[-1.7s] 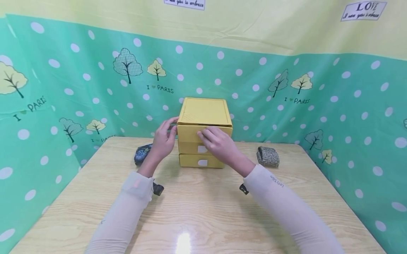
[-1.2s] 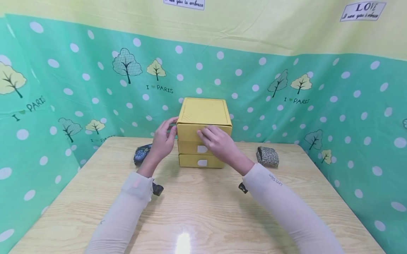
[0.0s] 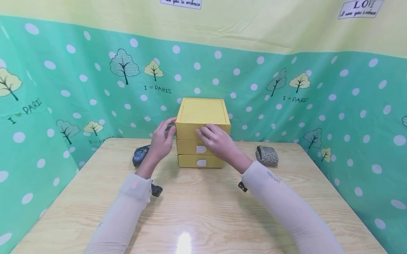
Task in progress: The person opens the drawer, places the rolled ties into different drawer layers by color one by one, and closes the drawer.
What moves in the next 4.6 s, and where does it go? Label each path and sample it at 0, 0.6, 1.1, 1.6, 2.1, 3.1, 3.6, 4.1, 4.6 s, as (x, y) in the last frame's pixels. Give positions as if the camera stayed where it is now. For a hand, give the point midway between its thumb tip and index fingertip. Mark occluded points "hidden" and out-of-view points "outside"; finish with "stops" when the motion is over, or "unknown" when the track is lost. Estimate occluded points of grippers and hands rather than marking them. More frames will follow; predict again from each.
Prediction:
right hand: (197, 133) (195, 146) (196, 149) stops

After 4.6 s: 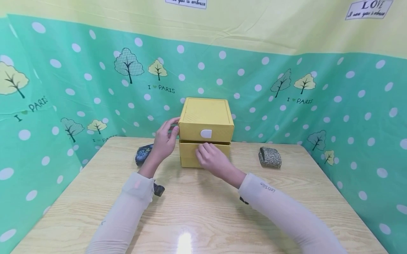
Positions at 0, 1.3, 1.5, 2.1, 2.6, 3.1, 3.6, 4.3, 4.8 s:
yellow drawer with white handle: (205, 151) (205, 154) (205, 154) (205, 156) (205, 157) (205, 159) (205, 161) stops
right hand: (198, 151) (198, 155) (198, 156) (198, 161) (198, 164) (198, 168) (197, 171) (197, 176) (197, 179)

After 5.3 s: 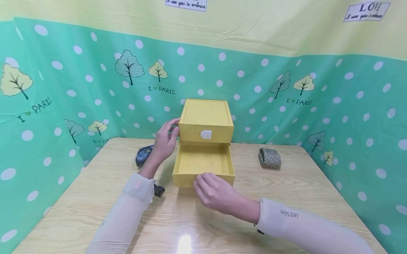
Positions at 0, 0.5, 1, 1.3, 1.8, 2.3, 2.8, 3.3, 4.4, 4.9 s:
rolled brown floral tie: (270, 159) (270, 159) (270, 159) (270, 159) (270, 159) (270, 159) (270, 159) (268, 157) (268, 154) (268, 149)
right hand: (197, 183) (196, 187) (194, 189) (203, 176) (228, 155) (252, 150) (263, 156) (263, 158) (264, 156) (265, 151)

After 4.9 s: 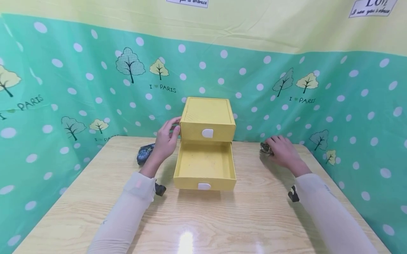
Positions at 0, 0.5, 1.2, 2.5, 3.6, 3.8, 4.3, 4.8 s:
rolled brown floral tie: (270, 148) (268, 144) (262, 141) (240, 150) (218, 151) (216, 152) (215, 153) (213, 156)
right hand: (267, 151) (267, 145) (263, 141) (241, 150) (219, 153) (217, 153) (214, 153) (211, 157)

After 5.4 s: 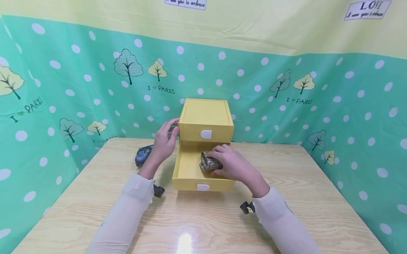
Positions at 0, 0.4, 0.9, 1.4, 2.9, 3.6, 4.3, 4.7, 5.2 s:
right hand: (207, 167) (206, 170) (206, 170) (205, 167) (195, 194) (196, 187) (196, 185) stops

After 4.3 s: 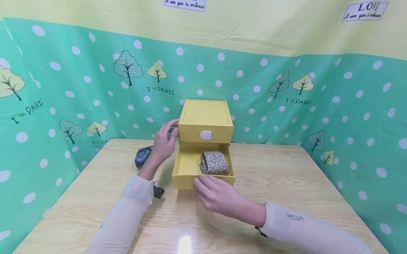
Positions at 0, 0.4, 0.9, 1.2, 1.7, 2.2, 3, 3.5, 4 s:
yellow drawer with white handle: (203, 168) (203, 167) (204, 166) (204, 165) (204, 164) (204, 163) (204, 160) stops
right hand: (196, 186) (196, 185) (196, 183) (197, 180) (198, 177) (198, 174) (198, 169) (197, 167) (198, 166)

